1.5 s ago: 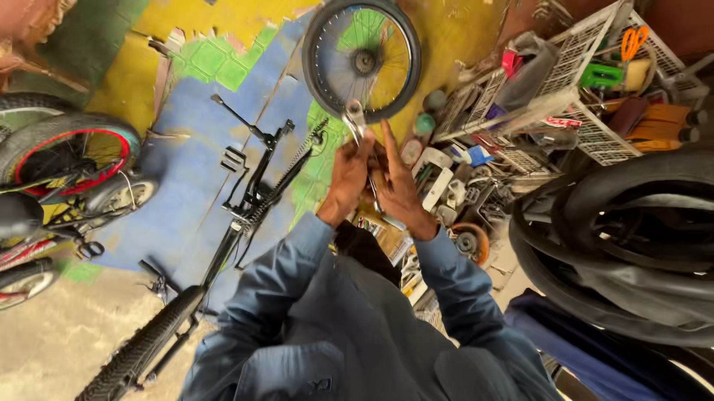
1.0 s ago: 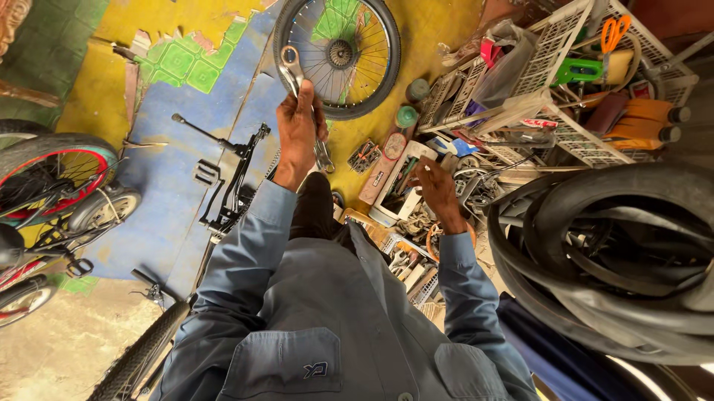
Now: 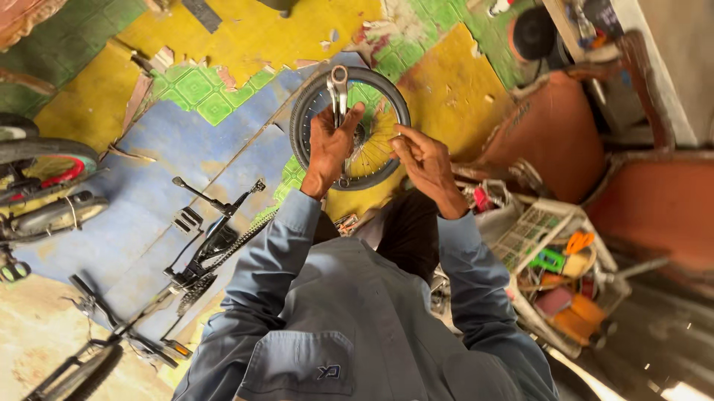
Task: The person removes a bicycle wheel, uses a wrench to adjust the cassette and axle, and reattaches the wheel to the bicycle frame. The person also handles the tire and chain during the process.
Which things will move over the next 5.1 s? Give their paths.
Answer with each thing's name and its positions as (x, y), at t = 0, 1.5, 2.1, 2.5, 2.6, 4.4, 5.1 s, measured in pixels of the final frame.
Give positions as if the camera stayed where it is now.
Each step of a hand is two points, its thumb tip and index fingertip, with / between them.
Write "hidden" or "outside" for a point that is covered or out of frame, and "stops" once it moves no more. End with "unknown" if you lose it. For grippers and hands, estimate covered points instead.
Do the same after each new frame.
bicycle rear wheel with cassette: (350, 129) (350, 129) (350, 129) (350, 129) (350, 129) (335, 129) (322, 139)
bunch of steel spanners: (338, 109) (439, 114) (483, 119) (493, 88) (495, 89) hidden (352, 190)
left hand: (359, 106)/(351, 126) (456, 105)/(441, 115) (490, 106)/(482, 114) (498, 77)/(491, 86) (497, 76)/(490, 85) unknown
right hand: (395, 142)/(395, 126) (475, 43)/(469, 45) (481, 33)/(471, 46) (476, 10)/(470, 17) (469, 15)/(461, 22) (304, 88)/(302, 81) (263, 103)/(258, 99)

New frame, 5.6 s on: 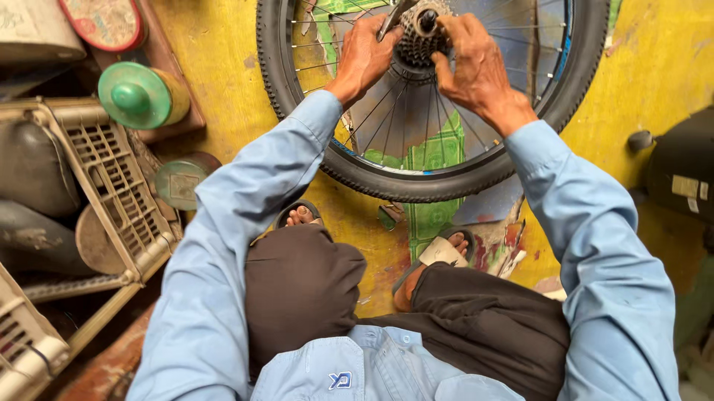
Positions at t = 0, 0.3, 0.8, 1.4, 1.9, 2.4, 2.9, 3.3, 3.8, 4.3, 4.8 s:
bunch of steel spanners: (382, 33) (372, 53) (371, 49) (376, 76) (392, 48) outside (241, 14) (246, 27) (251, 43) stops
left hand: (398, 29)/(399, 25) (400, 33)/(397, 36) (399, 18)/(394, 35) (392, 59)/(390, 61) (402, 32)/(403, 27) (281, 6)/outside (257, 32)/(238, 13) outside outside outside outside
right hand: (442, 53)/(443, 20) (447, 49)/(448, 16) (434, 19)/(446, 6) (422, 32)/(426, 18) (438, 19)/(430, 2) (418, 20)/outside (402, 17)/outside outside outside outside outside

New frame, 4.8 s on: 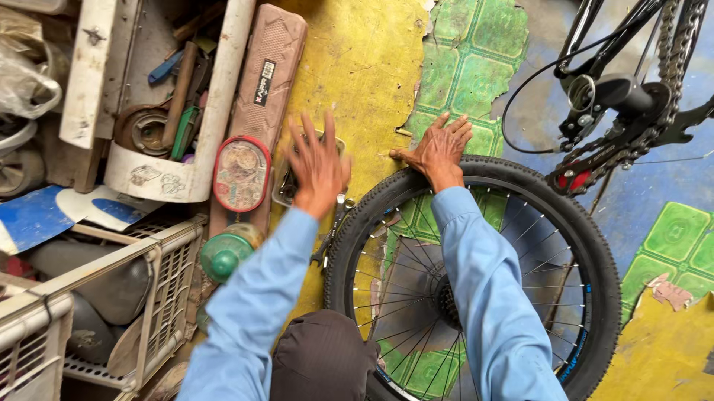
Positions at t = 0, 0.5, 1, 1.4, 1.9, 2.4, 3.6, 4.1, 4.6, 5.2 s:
small clear tray with orange pliers and tools: (306, 173) (307, 278) stops
yellow cut-open jug of tools: hidden hidden hidden (372, 111) (378, 113) (355, 143) hidden hidden (357, 145) (354, 143)
left hand: (348, 159)/(322, 109) (375, 47)/(361, 15) unknown
right hand: (390, 154)/(450, 112) (391, 153)/(451, 113) (391, 153)/(451, 111) (416, 159)/(448, 128) (391, 157)/(422, 129) (384, 177)/(404, 142) (418, 247)/(428, 225) (430, 261)/(441, 239) (424, 264)/(434, 243) (422, 286)/(427, 259)

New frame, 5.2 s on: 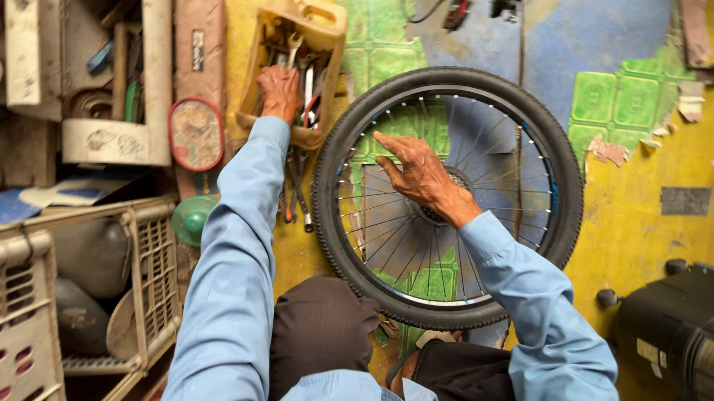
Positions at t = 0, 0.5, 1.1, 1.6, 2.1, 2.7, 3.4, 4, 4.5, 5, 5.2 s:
silver combination spanner: hidden hidden hidden hidden hidden (503, 208) (401, 171) (297, 85) hidden hidden hidden
freewheel remover socket: hidden hidden hidden hidden hidden (470, 201) (384, 204) hidden hidden hidden hidden
left hand: (291, 84)/(288, 81) (284, 81)/(272, 78) (290, 51)/(293, 47) (283, 46)/(278, 25) unknown
right hand: (379, 160)/(375, 131) (403, 177)/(401, 149) (408, 173)/(405, 145) (400, 170)/(396, 144) (393, 123)/(417, 75) (507, 223)/(507, 202) (400, 148)/(396, 152) (318, 103)/(312, 105) (316, 89)/(313, 59) (304, 72)/(305, 51) (296, 81)/(289, 46)

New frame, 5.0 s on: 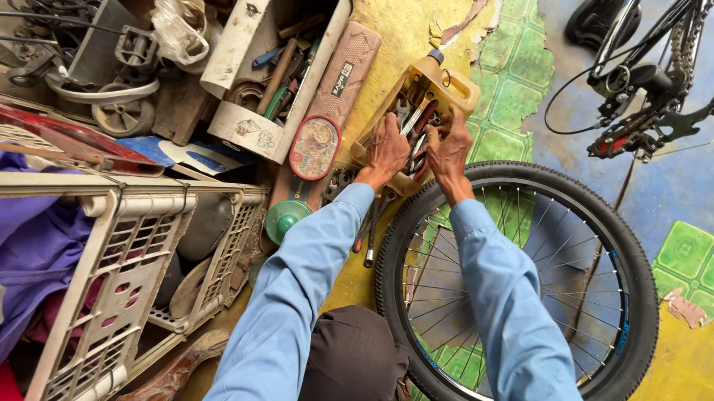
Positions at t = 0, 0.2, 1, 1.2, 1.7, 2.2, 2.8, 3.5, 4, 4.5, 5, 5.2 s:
freewheel remover socket: hidden hidden (461, 225) (495, 278) hidden hidden hidden outside outside outside hidden hidden
left hand: (400, 133)/(397, 125) (404, 124)/(398, 119) (459, 208)/(454, 196) (516, 275)/(501, 253) unknown
right hand: (429, 129)/(439, 113) (418, 133)/(426, 104) (489, 245)/(499, 209) (568, 306)/(568, 270) outside/(653, 150) unknown

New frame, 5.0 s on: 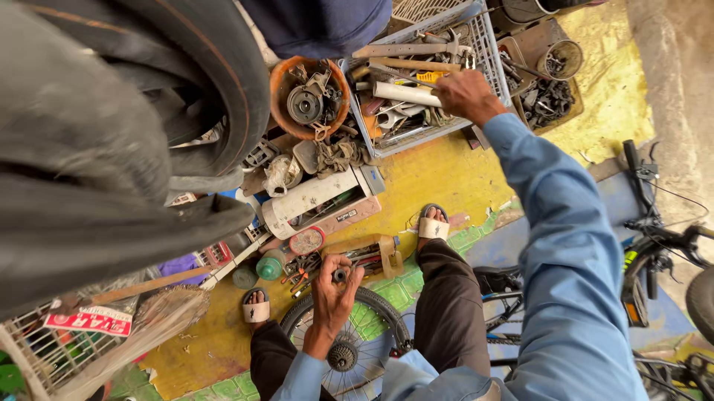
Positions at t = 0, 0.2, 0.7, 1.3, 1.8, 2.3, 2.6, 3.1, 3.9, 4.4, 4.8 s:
bicycle rear wheel with cassette: (344, 352) (344, 352) (344, 352) (344, 352) (344, 352) (344, 352) (344, 352) (344, 352) (339, 364) (340, 359) (337, 367)
freewheel remover socket: (340, 275) (328, 287) (265, 343) outside outside outside outside (330, 388) (337, 351) (328, 327) (320, 308)
large adjustable wrench: (415, 80) (437, 113) (379, 266) outside outside outside outside outside outside stops
left hand: (359, 269)/(349, 267) (348, 283)/(338, 279) (283, 338)/(276, 325) outside outside outside outside (321, 390)/(329, 388) (331, 351)/(337, 349) (323, 300)/(323, 295) (324, 314)/(324, 309)
right hand: (438, 93)/(447, 95) (457, 134)/(469, 140) (365, 261)/(372, 272) outside outside outside outside outside (338, 379)/(347, 383) (336, 370)/(341, 369) (339, 382)/(343, 382)

